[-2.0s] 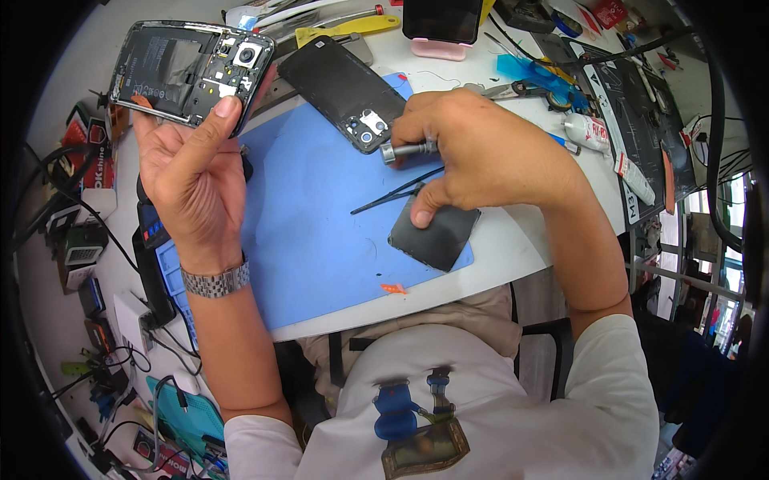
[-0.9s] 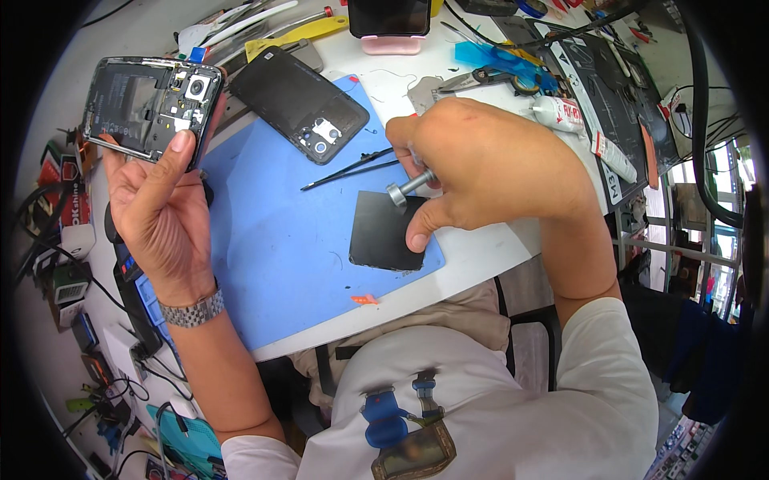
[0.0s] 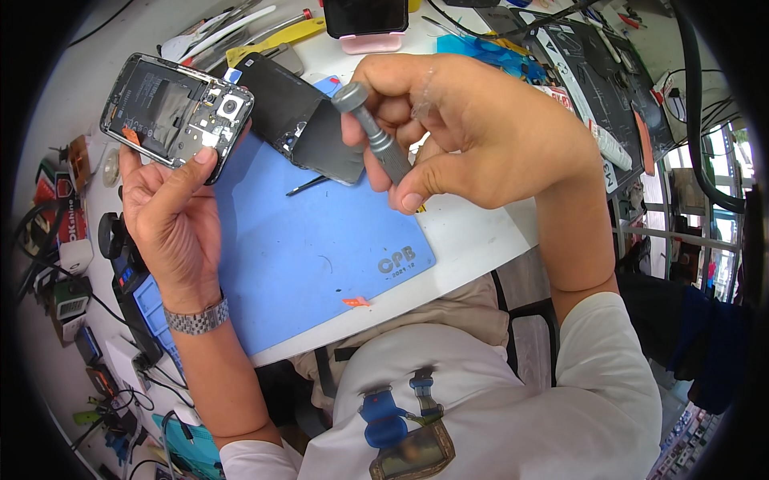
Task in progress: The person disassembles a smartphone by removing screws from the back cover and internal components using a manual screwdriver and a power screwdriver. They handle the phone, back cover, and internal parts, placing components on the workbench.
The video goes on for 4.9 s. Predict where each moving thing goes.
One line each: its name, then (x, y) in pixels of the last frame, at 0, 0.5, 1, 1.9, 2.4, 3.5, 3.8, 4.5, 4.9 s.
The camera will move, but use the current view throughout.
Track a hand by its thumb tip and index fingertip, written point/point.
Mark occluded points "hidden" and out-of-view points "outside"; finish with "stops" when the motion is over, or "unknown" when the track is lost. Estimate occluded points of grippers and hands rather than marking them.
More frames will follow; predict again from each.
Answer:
opened smartphone: (177, 115) (180, 115) (208, 113) (215, 115) (231, 108) (243, 117) (242, 117) (249, 117) (252, 117)
gray metal screwdriver: (379, 142) (396, 164) (376, 57) (420, 144) (399, 97) (414, 74) (421, 44) (402, 54) (375, 75)
small piece of yellow tape: (422, 209) (422, 209) (422, 209) (402, 190) (268, 134) (294, 80) (385, 53) hidden hidden
left hand: (196, 148)/(147, 101) (198, 148)/(152, 102) (242, 160)/(185, 77) (242, 160)/(233, 107) (298, 167)/(292, 146) (287, 156)/(289, 145) (280, 154)/(285, 141) (292, 163)/(293, 148) (296, 168)/(295, 148)
right hand: (401, 193)/(366, 152) (411, 197)/(398, 176) (346, 113)/(337, 25) (392, 177)/(408, 168) (296, 125)/(303, 121) (318, 71)/(329, 68) (393, 69)/(397, 43) (355, 95)/outside (336, 115)/(364, 12)

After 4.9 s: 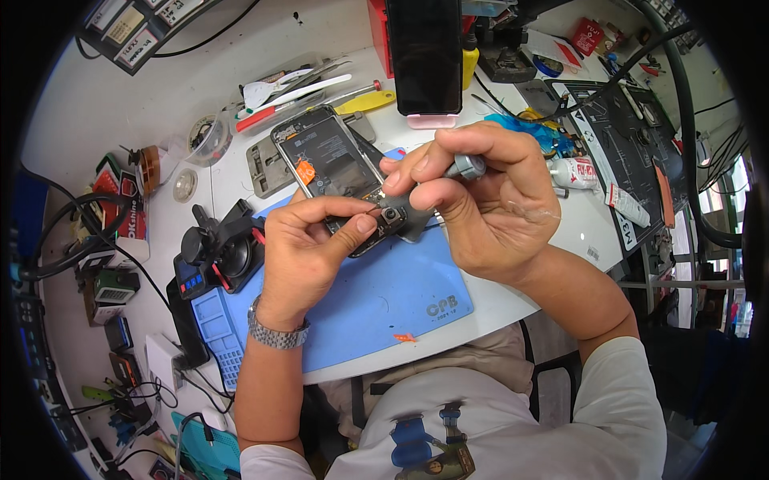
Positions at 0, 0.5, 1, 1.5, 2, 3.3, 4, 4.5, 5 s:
opened smartphone: (338, 176) (335, 177) (336, 176) (349, 181) (348, 181) (355, 182) (351, 182) (354, 191) (347, 183)
gray metal screwdriver: (447, 174) (448, 176) (422, 183) (400, 188) (399, 189) (384, 197) (390, 198) (394, 202) (388, 218)
left hand: (371, 224)/(371, 208) (371, 221)/(371, 207) (374, 224)/(353, 156) (366, 240)/(339, 131) (366, 238)/(338, 130) (375, 237)/(357, 131) (380, 238)/(362, 134) (375, 235)/(357, 132) (375, 234)/(347, 137)
right hand: (418, 196)/(443, 131) (417, 201)/(440, 131) (391, 214)/(447, 114) (378, 217)/(421, 140) (377, 216)/(417, 141) (394, 220)/(409, 175) (390, 225)/(415, 174) (391, 219)/(422, 173) (378, 234)/(392, 185)

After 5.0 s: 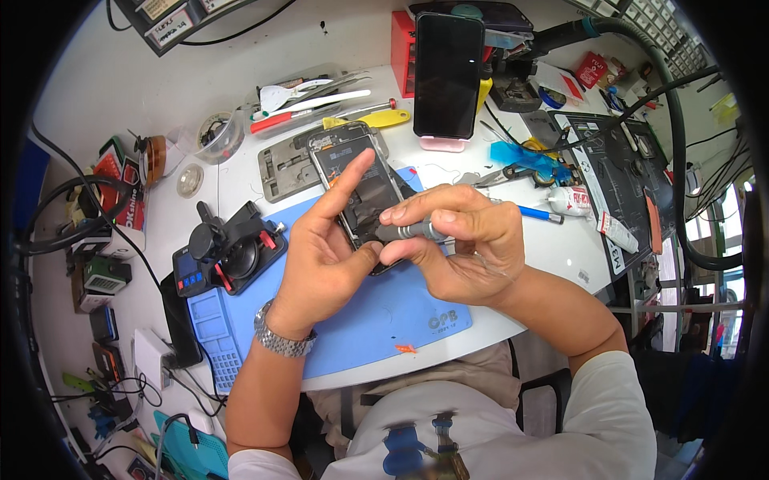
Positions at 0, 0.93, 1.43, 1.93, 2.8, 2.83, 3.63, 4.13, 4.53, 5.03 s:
opened smartphone: (364, 196) (360, 191) (319, 178) (311, 177) (320, 181) (321, 182) (321, 177) (322, 179) (330, 182) (329, 182)
gray metal screwdriver: (407, 232) (400, 221) (391, 62) (399, 86) (421, 156) (424, 157) (414, 167) (422, 179) (424, 186) (417, 188)
left hand: (387, 247)/(367, 152) (378, 246)/(363, 157) (351, 218)/(330, 141) (345, 216)/(328, 141) (347, 219)/(345, 179) (347, 218)/(347, 182) (351, 204)/(350, 187) (358, 210)/(354, 198) (364, 214)/(359, 203) (366, 218)/(362, 206)
right hand: (393, 247)/(421, 202) (386, 235)/(403, 187) (390, 65)/(376, 52) (390, 78)/(373, 69) (437, 146)/(478, 103) (437, 149)/(481, 106) (427, 160)/(466, 120) (413, 192)/(433, 158) (397, 208)/(450, 131) (392, 208)/(445, 137)

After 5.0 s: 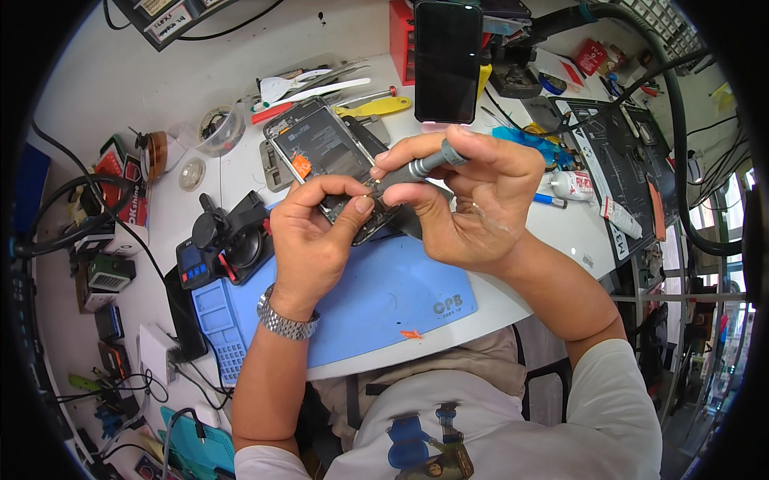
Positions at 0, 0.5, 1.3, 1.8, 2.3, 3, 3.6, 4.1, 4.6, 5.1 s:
opened smartphone: (330, 168) (326, 164) (318, 162) (306, 150) (304, 150) (305, 152) (304, 153) (307, 155) (304, 157) (301, 160)
gray metal screwdriver: (418, 168) (419, 162) (390, 195) (383, 224) (377, 211) (399, 214) (392, 207) (389, 196) (394, 196) (420, 164)
left hand: (368, 203)/(364, 191) (359, 200)/(338, 146) (354, 202)/(332, 145) (354, 208)/(322, 144) (354, 207)/(322, 142) (353, 205)/(326, 143) (357, 206)/(325, 142) (357, 204)/(326, 141) (353, 199)/(322, 136) (342, 193)/(307, 131)
right hand: (393, 190)/(444, 115) (393, 186)/(451, 111) (392, 203)/(399, 175) (391, 240)/(379, 231) (396, 227)/(384, 221) (385, 229)/(400, 208) (388, 225)/(397, 205) (386, 209)/(400, 190) (377, 212)/(393, 169) (407, 140)/(401, 117)

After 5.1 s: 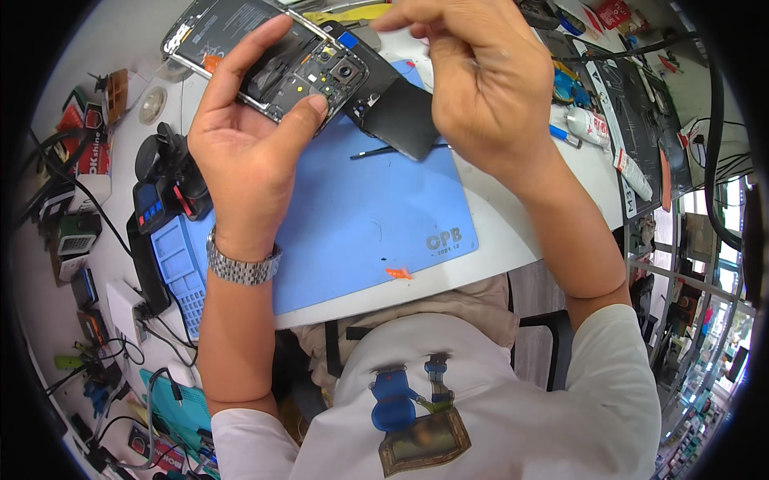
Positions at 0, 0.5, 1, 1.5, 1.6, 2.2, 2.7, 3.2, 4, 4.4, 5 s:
opened smartphone: (264, 58) (209, 58) (210, 64) (200, 67) (200, 67) (194, 74) (322, 80) (151, 71) (198, 355) (231, 342) (243, 312)
gray metal screwdriver: (419, 63) (434, 56) (464, 15) (411, 37) (409, 36) (505, 25) (517, 26) outside (131, 72) (161, 72) (209, 76)
black square sheet: (402, 119) (403, 114) (450, 93) (485, 87) (485, 87) (485, 87) hidden hidden hidden hidden hidden
black phone back cover: (370, 74) (370, 74) (370, 74) (348, 72) (346, 73) (449, 55) (454, 89) stops
black and red clamp fixture: (172, 166) (172, 166) (172, 166) (172, 166) (172, 166) (172, 166) (172, 166) (170, 149) (169, 131) (142, 125) (150, 121)
left hand: (316, 95)/(275, 24) (276, 91)/(224, 35) (270, 88)/(220, 42) (269, 88)/(212, 42) (267, 85)/(212, 40) (254, 90)/(205, 50) (351, 134)/(344, 90) (168, 140)/(154, 73) (222, 370)/(152, 358) (255, 358)/(173, 344) (250, 325)/(221, 282)
right hand: (405, 31)/(399, 1) (427, 100)/(457, 102) (433, 58)/(464, 55) (368, 105)/(401, 74) (367, 102)/(396, 69) (491, 58)/(504, 57) (517, 62)/(518, 58) (364, 75)/(362, 68) (154, 125)/(147, 95) (133, 123)/(122, 97) (189, 82)/(170, 64)

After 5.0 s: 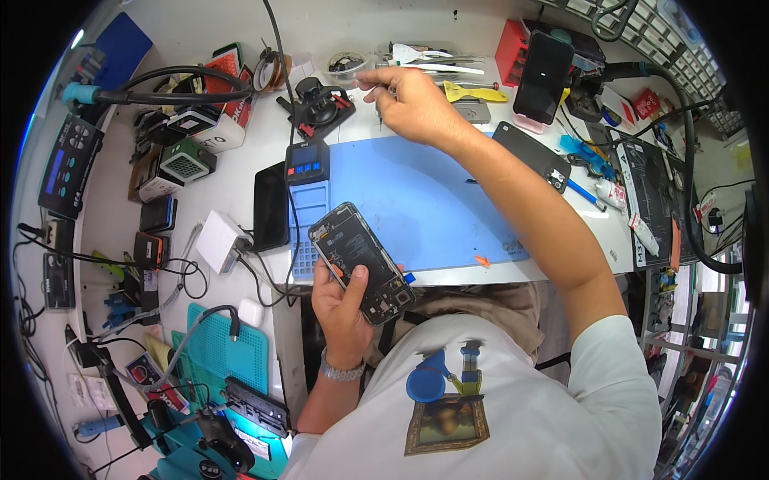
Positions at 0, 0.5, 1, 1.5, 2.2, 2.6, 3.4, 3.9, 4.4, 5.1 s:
opened smartphone: (361, 263) (335, 225) (348, 220) (351, 221) (353, 222) (353, 222) (353, 223) stops
gray metal screwdriver: (387, 98) (359, 107) (426, 177) (416, 196) (415, 199) (416, 210) (427, 207) (416, 226) (412, 235) (400, 239)
left hand: (366, 271)/(348, 238) (363, 245)/(308, 212) (374, 243)/(324, 206) (372, 245)/(323, 206) (372, 246)/(323, 207) (373, 245)/(324, 206) (372, 243)/(323, 205) (372, 243)/(323, 205) (372, 242)/(325, 205) (345, 249)/(320, 207)
right hand: (374, 95)/(358, 75) (355, 116)/(346, 79) (424, 174)/(439, 140) (414, 199)/(424, 162) (412, 201)/(422, 163) (409, 223)/(427, 175) (415, 221)/(431, 169) (403, 240)/(420, 187) (395, 255)/(404, 208) (403, 252)/(386, 214)

